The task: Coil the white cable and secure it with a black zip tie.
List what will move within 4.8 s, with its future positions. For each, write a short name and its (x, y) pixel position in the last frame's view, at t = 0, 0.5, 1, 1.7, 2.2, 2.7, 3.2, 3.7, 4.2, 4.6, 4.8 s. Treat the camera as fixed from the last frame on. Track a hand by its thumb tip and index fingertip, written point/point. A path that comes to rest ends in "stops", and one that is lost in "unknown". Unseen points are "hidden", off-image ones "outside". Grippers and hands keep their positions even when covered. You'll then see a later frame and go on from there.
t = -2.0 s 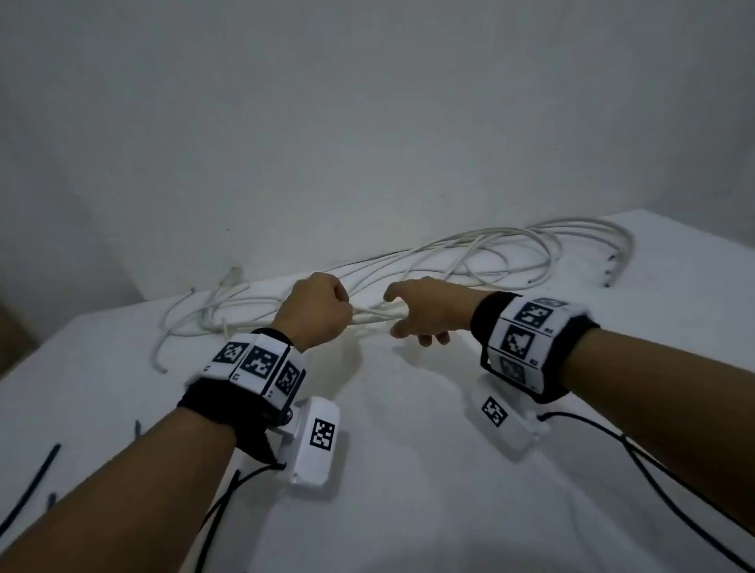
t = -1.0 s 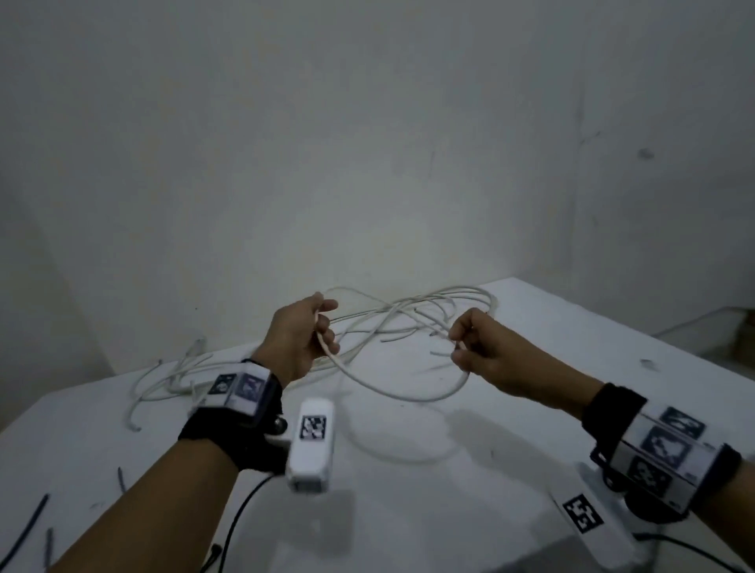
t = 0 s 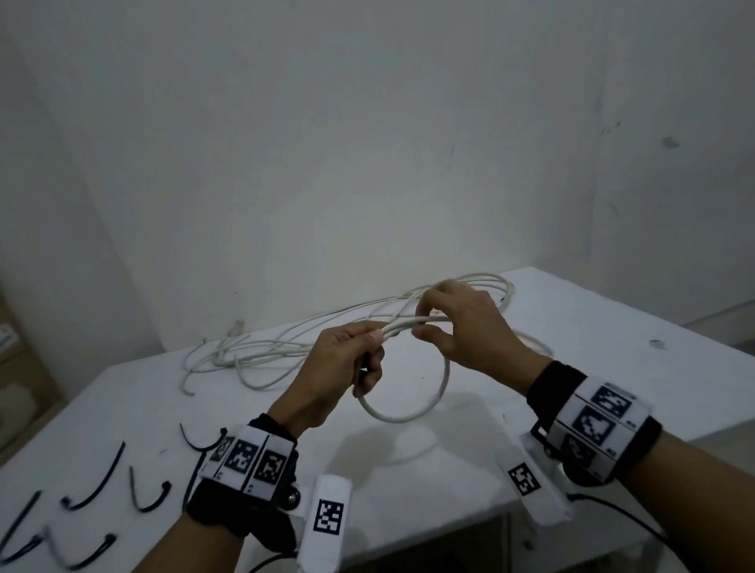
white cable: (405, 369) (391, 412) (390, 416) (354, 342) (343, 316) (349, 327) (354, 338) (373, 389) (373, 354) (375, 369) (370, 395)
left hand: (377, 334)/(397, 339) (371, 376)/(387, 384) (381, 363)/(384, 392) (295, 307)/(307, 331) (272, 286)/(290, 306) (290, 325)/(313, 337) (321, 352)/(338, 346) (348, 315)/(354, 343) (326, 308)/(337, 329) (332, 338)/(348, 356) (338, 342)/(360, 348)
right hand: (412, 330)/(420, 323) (388, 369)/(384, 369) (382, 359)/(383, 373) (421, 353)/(404, 318) (409, 360)/(377, 317) (389, 320)/(391, 314) (394, 306)/(378, 299) (378, 325)/(362, 320) (410, 368)/(417, 386) (414, 345)/(410, 362) (400, 358)/(390, 366)

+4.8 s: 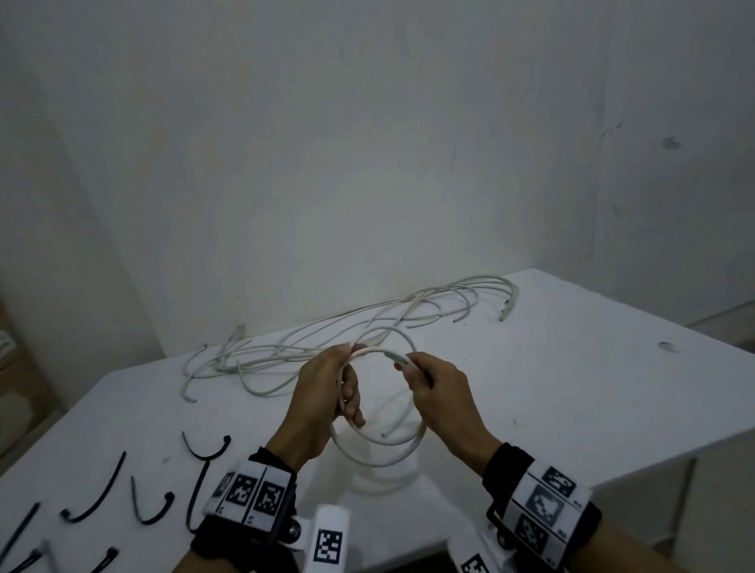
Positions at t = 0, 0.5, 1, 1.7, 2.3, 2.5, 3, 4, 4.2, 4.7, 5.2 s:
white cable: (380, 402) (385, 399) (395, 410) (395, 426) (386, 435) (389, 433) (400, 436) (375, 402) (374, 403) (355, 412) (219, 447)
left hand: (346, 348)/(369, 354) (349, 353)/(367, 370) (359, 380)/(378, 379) (373, 373)/(378, 384) (387, 380)/(387, 388) (384, 377)/(376, 396) (372, 386)/(372, 409) (342, 349)/(349, 373) (335, 352)/(343, 375) (324, 353)/(335, 378) (179, 387)/(207, 406)
right hand: (409, 363)/(399, 372) (415, 358)/(411, 365) (409, 356)/(410, 368) (400, 373)/(402, 375) (392, 379)/(387, 375) (384, 378)/(397, 370) (394, 380)/(402, 389) (413, 367)/(412, 385) (403, 367)/(403, 394) (393, 394)/(400, 375) (304, 454)/(294, 455)

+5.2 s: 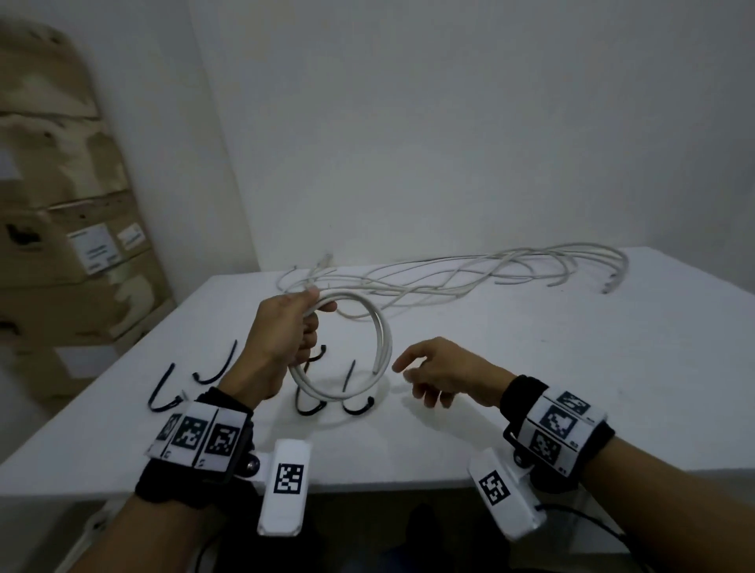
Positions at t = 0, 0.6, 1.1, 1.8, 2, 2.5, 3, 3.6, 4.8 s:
white cable: (341, 346) (323, 350) (442, 340) (486, 365) (479, 368) (496, 373) (492, 378) (498, 382) (494, 389)
black zip tie: (349, 396) (383, 403) (511, 337) (486, 285) (478, 303) (502, 332) (499, 338) (501, 353) (494, 304)
left hand: (312, 286)/(334, 308) (290, 285)/(317, 310) (422, 277)/(442, 300) (477, 294)/(481, 309) (480, 295)/(489, 291) (487, 316)/(512, 298) (483, 319)/(499, 305) (486, 323)/(508, 327) (496, 318)/(507, 319)
right hand: (408, 371)/(396, 371) (406, 417)/(404, 415) (534, 333)/(538, 331) (514, 322)/(506, 323) (496, 342)/(496, 323) (511, 301)/(513, 293) (503, 308)/(506, 310) (491, 321)/(503, 325) (489, 280)/(497, 284)

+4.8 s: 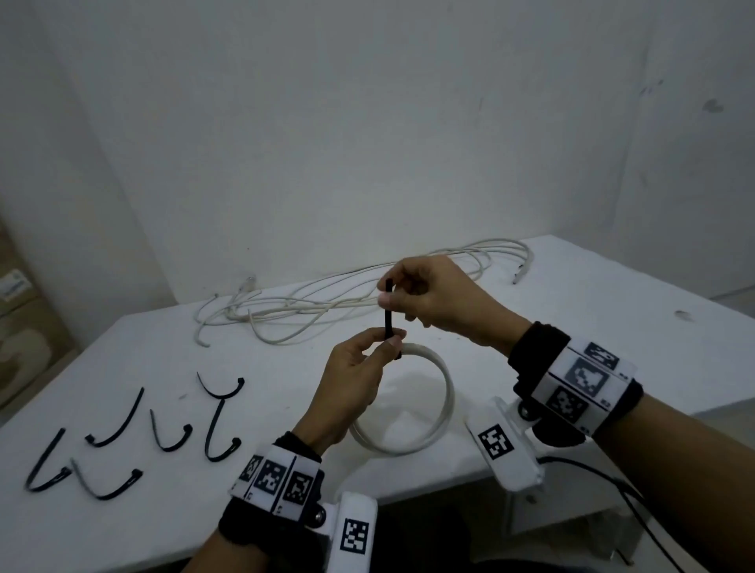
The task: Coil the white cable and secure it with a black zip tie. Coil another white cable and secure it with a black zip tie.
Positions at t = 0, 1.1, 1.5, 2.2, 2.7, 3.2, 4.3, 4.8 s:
white cable: (402, 399) (400, 413) (394, 418) (380, 395) (402, 377) (410, 378) stops
black zip tie: (388, 317) (372, 322) (372, 330) (333, 333) (369, 327) (375, 321) (378, 313) (378, 313)
white cable: hidden hidden hidden hidden hidden hidden (369, 203) (417, 146)
left hand: (392, 331)/(404, 329) (379, 341)/(395, 352) (369, 373)/(370, 369) (342, 382)/(338, 361) (373, 357)/(366, 335) (366, 307)/(372, 308) (357, 260)/(341, 249) (347, 148)/(361, 171)
right hand: (377, 295)/(387, 297) (404, 355)/(409, 359) (416, 379)/(405, 366) (402, 368)/(406, 363) (426, 355)/(437, 346) (415, 307)/(410, 307) (397, 181)/(397, 182) (485, 204)/(490, 210)

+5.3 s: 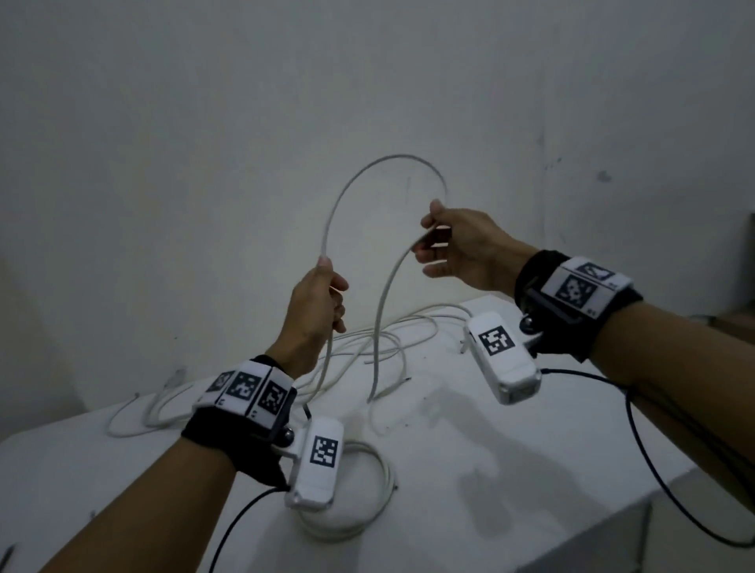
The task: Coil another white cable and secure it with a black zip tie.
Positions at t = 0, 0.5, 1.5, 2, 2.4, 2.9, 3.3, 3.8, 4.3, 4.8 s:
white cable: (377, 201) (401, 281) (419, 434) (403, 462) (425, 521) (400, 453) (388, 455) (382, 454) (373, 465) (374, 436)
left hand: (323, 257)/(343, 287) (428, 316)/(416, 334) (354, 456)/(338, 449) (351, 407)/(363, 400) (329, 415)/(347, 427) (362, 404)/(369, 401) (367, 403)/(360, 387) (324, 380)/(342, 390) (331, 389)/(344, 391) (317, 400)/(340, 406)
right hand: (433, 197)/(427, 223) (446, 157)/(436, 192) (533, 289)/(531, 326) (437, 399)/(441, 431) (480, 395)/(478, 410) (392, 378)/(383, 392) (368, 376)/(380, 411) (360, 361)/(368, 376) (359, 390)/(379, 408) (367, 365)/(375, 389)

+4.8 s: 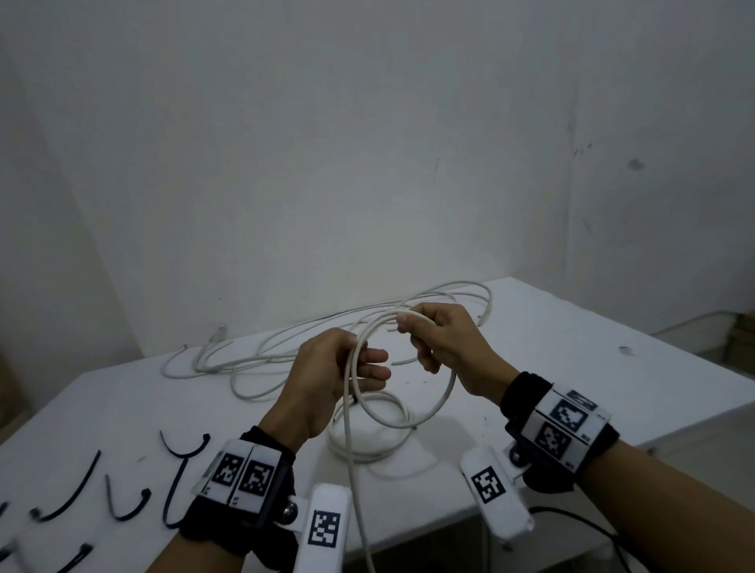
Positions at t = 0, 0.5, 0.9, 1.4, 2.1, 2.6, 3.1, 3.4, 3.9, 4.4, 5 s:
white cable: (401, 370) (384, 356) (375, 336) (381, 367) (415, 408) (411, 409) (411, 398) (415, 410) (412, 411) (411, 424) (424, 436)
left hand: (355, 339)/(374, 345) (342, 314)/(359, 321) (323, 296)/(341, 303) (333, 323)/(350, 333) (370, 359)/(387, 371) (368, 344)/(382, 358) (376, 340)/(367, 356) (385, 344)/(375, 363) (382, 344)/(383, 325) (379, 357)/(379, 370) (394, 367)/(390, 386)
right hand: (398, 313)/(404, 333) (374, 419)/(383, 396) (358, 480)/(361, 473) (445, 392)/(437, 390) (440, 331)/(421, 342) (426, 338)/(411, 356) (420, 336)/(407, 345) (426, 333)/(411, 341) (426, 352)/(410, 351) (430, 349)/(422, 358) (407, 340)/(402, 352)

